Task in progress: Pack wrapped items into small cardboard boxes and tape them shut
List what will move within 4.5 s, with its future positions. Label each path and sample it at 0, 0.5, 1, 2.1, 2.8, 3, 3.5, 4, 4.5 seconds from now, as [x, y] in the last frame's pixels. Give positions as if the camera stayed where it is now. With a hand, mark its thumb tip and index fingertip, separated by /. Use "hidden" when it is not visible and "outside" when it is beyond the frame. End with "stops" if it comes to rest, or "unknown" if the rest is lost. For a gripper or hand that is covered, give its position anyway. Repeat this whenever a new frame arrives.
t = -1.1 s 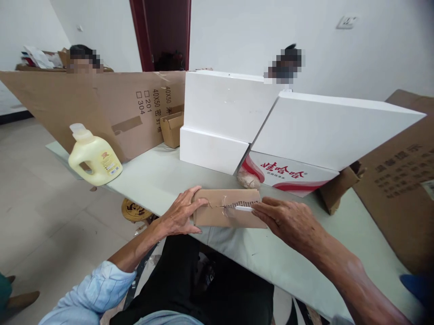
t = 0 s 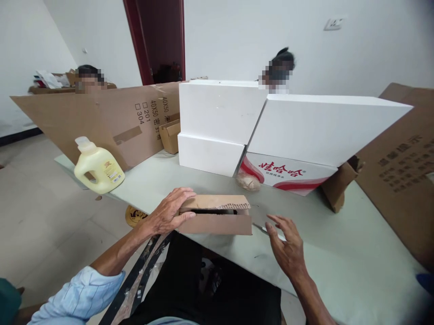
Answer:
small brown cardboard box: [214, 215] [214, 214] [215, 214] [219, 213] [215, 217] [214, 220] [213, 223] stops
left hand: [193, 213]/[198, 197] [195, 204]/[200, 200] [209, 217]/[211, 215] [212, 210]/[213, 217] [204, 201]/[202, 206] [209, 203]/[205, 207] [215, 212]/[210, 213] [211, 212]/[209, 213] [212, 214]/[212, 220]
right hand: [268, 225]/[266, 218] [231, 217]/[227, 211] [227, 216]/[222, 217] [227, 212]/[224, 217] [226, 217]/[222, 219] [225, 220]/[220, 220] [224, 224]/[220, 222] [224, 227]/[219, 224] [224, 230]/[221, 231]

